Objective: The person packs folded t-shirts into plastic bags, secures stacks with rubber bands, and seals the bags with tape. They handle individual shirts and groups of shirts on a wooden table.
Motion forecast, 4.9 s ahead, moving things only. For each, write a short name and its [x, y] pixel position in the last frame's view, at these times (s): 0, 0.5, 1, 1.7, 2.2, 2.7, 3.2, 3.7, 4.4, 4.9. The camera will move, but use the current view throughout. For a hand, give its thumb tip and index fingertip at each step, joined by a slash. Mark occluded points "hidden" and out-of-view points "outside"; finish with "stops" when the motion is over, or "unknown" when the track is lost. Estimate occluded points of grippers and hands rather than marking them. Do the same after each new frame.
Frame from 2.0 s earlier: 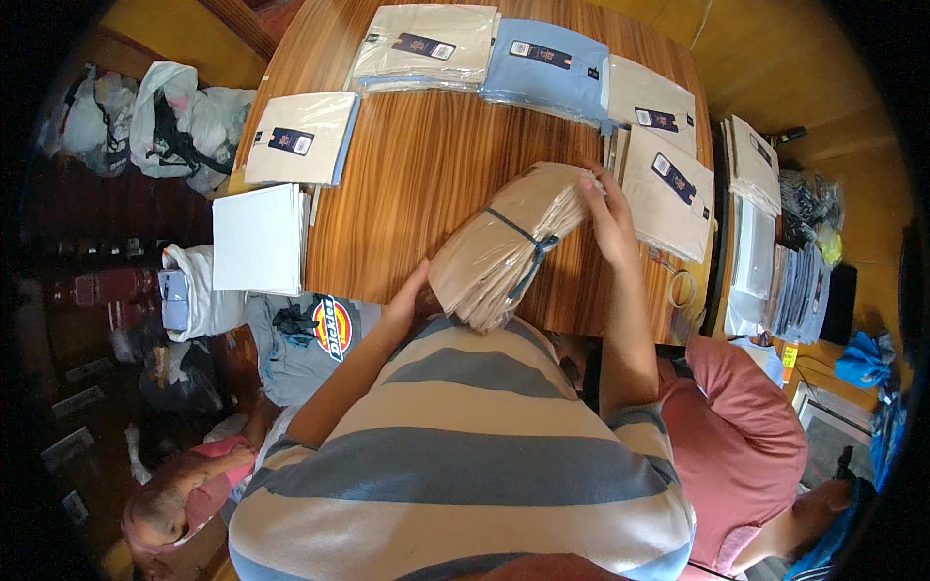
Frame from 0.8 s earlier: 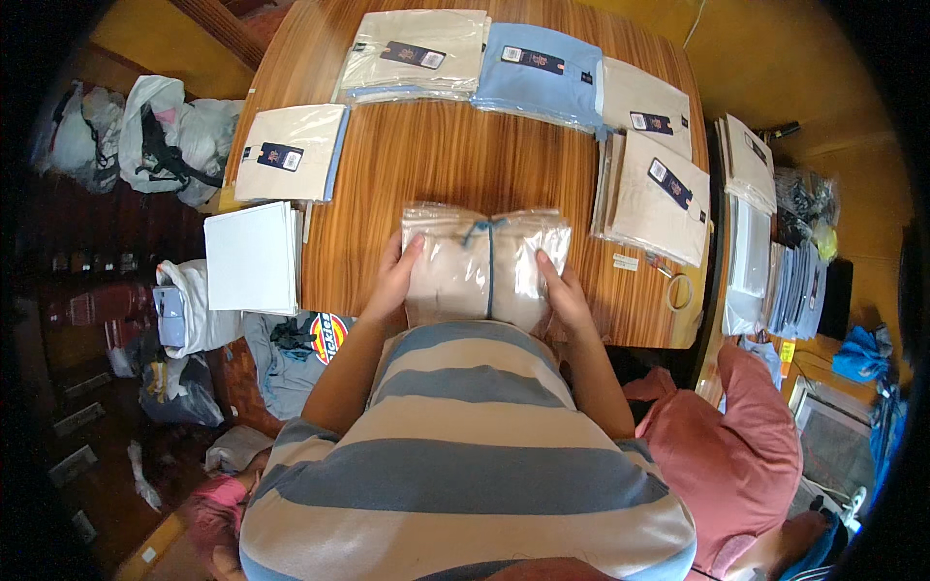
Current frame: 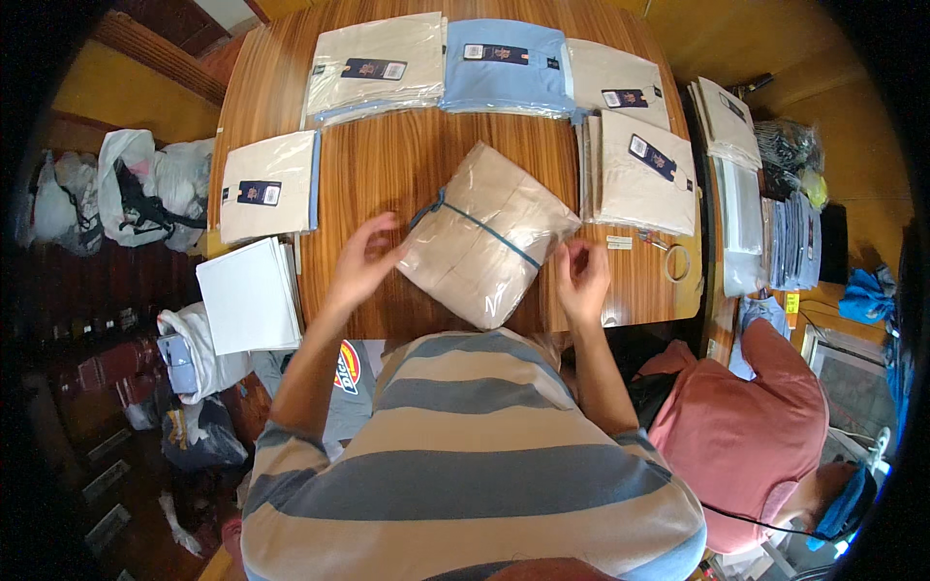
tied bundle of bagged beige shirts: [487, 235] [496, 264] [489, 274] [476, 264] [474, 266] [465, 276] [444, 259] [471, 191] [473, 188] [402, 324]
left hand: [401, 245]/[382, 220] [445, 250]/[439, 246] [447, 252]/[435, 249] [428, 299]/[413, 249] [436, 278]/[419, 237] [432, 268]/[416, 226] [487, 262]/[471, 215] [492, 274]/[472, 227] [496, 278]/[475, 232] [438, 237]/[422, 248]
right hand: [557, 247]/[566, 241] [546, 270]/[553, 266] [547, 262]/[550, 269] [547, 280]/[556, 280] [534, 284]/[545, 286] [528, 288]/[538, 293] [491, 242]/[504, 210] [490, 246]/[497, 202] [494, 247]/[497, 204] [561, 204]/[553, 201]

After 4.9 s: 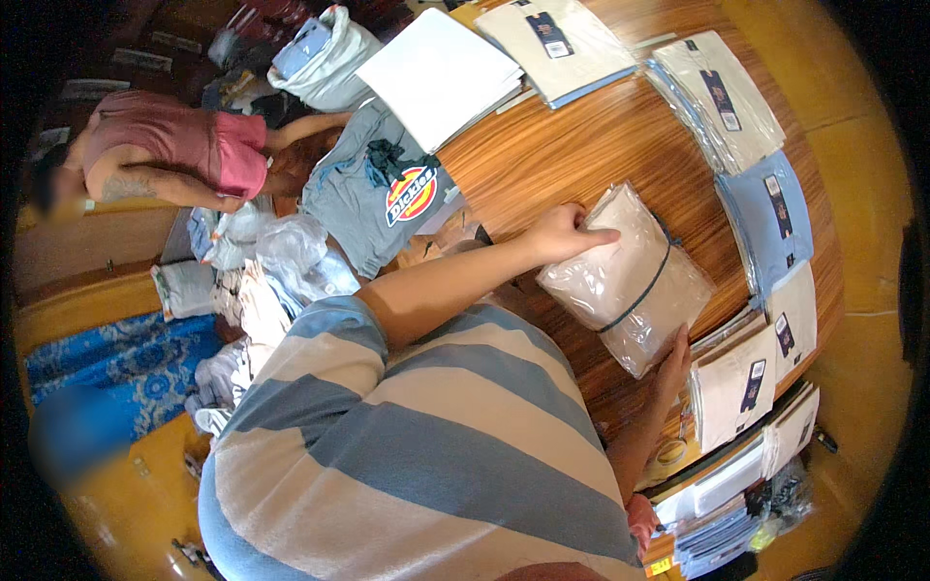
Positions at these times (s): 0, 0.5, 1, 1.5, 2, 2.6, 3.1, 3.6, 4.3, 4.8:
tied bundle of bagged beige shirts: [628, 279] [401, 314] [207, 274] [343, 276] [454, 198] [461, 185] hidden hidden hidden hidden
left hand: [615, 235]/[585, 221] [525, 356]/[559, 239] [353, 288]/[373, 288] [394, 296]/[408, 298] [528, 216]/[525, 211] [516, 296]/[510, 286] [366, 286]/[368, 285] [382, 281]/[384, 276] [425, 217]/[421, 199] [392, 72]/[372, 59]
right hand: [684, 327]/[678, 317] [681, 375]/[660, 328] [416, 321]/[441, 257] [495, 224]/[510, 170] [504, 238]/[532, 178] [500, 229]/[519, 179] [464, 222]/[491, 180] [445, 343]/[450, 324] [535, 262]/[568, 231] [518, 203]/[543, 189]

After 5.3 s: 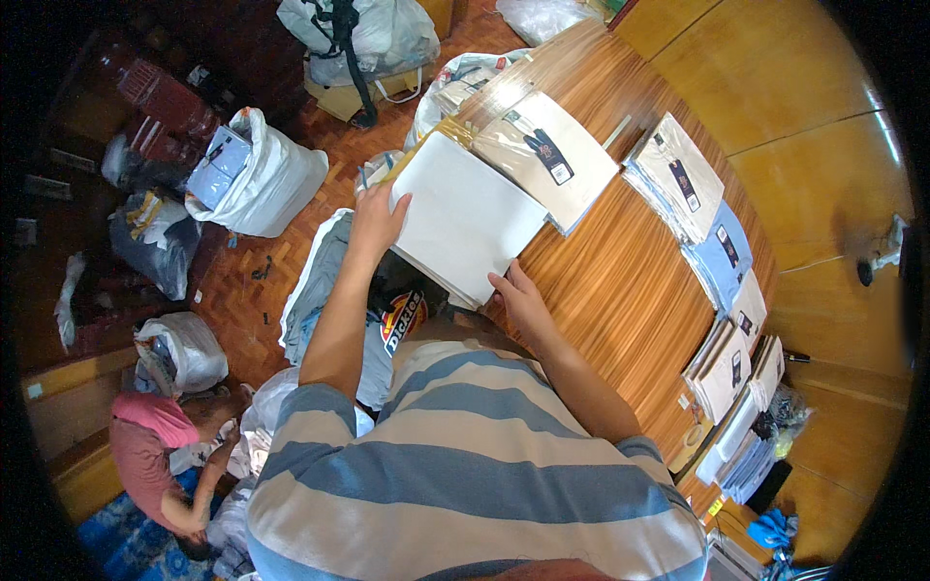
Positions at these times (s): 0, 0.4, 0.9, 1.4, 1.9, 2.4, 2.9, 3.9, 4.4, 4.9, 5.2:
bagged beige t-shirt: [546, 157] [547, 151] [576, 203] [595, 302] [603, 304] [607, 306] [613, 304] [545, 141] [624, 289] [609, 340] [616, 317]
bagged light blue t-shirt: [536, 155] [536, 155] [536, 155] [536, 155] [536, 155] [536, 155] [536, 155] [644, 241] [688, 287] [611, 300] [621, 289]
left hand: [407, 197]/[393, 180] [402, 204]/[380, 172] [444, 213]/[425, 168] [573, 335]/[583, 296] [592, 328]/[595, 296] [567, 291]/[567, 258] [580, 280]/[574, 263] [500, 118]/[485, 135] [599, 249]/[596, 234] [564, 334]/[606, 315] [595, 270]/[611, 248]
right hand: [490, 271]/[493, 262] [538, 228]/[560, 187] [563, 276]/[568, 247] [589, 371]/[612, 339] [614, 363]/[639, 339] [635, 342]/[657, 334] [639, 331]/[637, 331] [592, 166]/[605, 158] [648, 348]/[657, 341] [617, 386]/[611, 380] [645, 385]/[646, 380]

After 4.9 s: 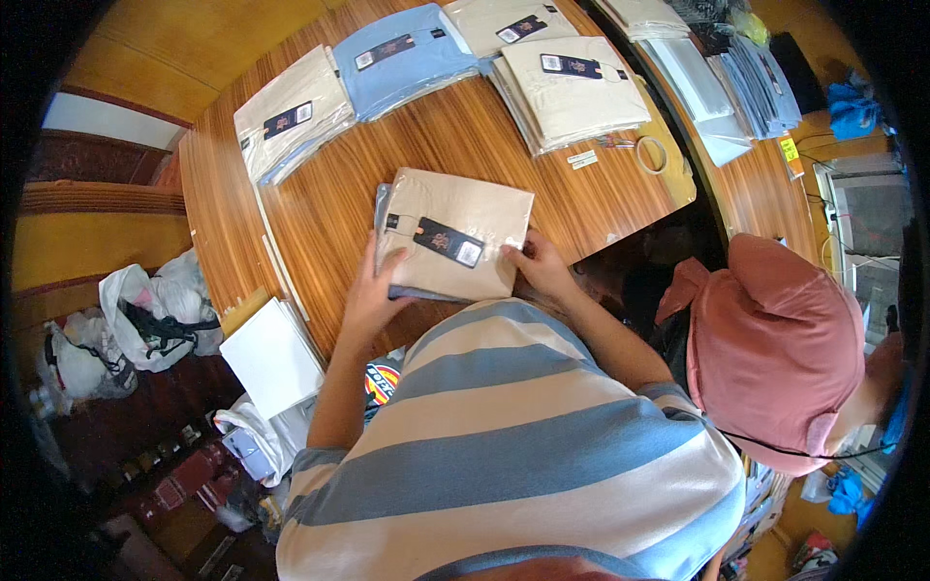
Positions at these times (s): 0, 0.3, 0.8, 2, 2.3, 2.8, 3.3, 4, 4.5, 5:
bagged beige t-shirt: [453, 235] [427, 222] [435, 246] [441, 194] [418, 229] stops
bagged light blue t-shirt: [387, 240] [362, 239] hidden [466, 271] stops
dark green fabric strip: hidden hidden hidden hidden hidden [360, 390] [362, 384] [369, 363] [403, 431] hidden
left hand: [410, 297]/[403, 249] [355, 245]/[337, 222] [445, 311]/[406, 275] [371, 404]/[371, 403] [380, 413]/[381, 413] [365, 396]/[360, 397] [310, 470]/[315, 463] [330, 406]/[332, 398] [362, 432]/[373, 433] [376, 414]/[369, 415]
right hand: [506, 250]/[506, 246] [517, 219]/[524, 206] [496, 262]/[512, 259] [497, 184]/[521, 174] [488, 198]/[508, 177] [535, 262]/[552, 254] [405, 393]/[390, 375] [408, 317]/[423, 324] [395, 396]/[401, 385] [425, 398]/[423, 382]

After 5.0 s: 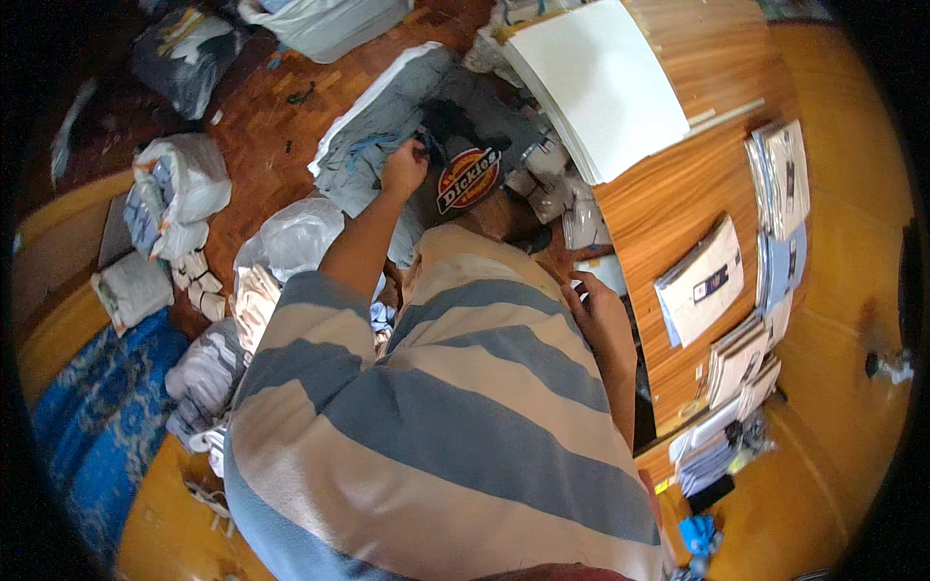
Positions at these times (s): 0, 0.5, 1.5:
blue fabric strip: [427, 142] [418, 137] [557, 271]
left hand: [425, 159]/[417, 147] [421, 141]/[415, 134] [537, 278]/[545, 260]
right hand: [566, 290]/[575, 281] [569, 298]/[577, 287] [587, 311]/[580, 304]

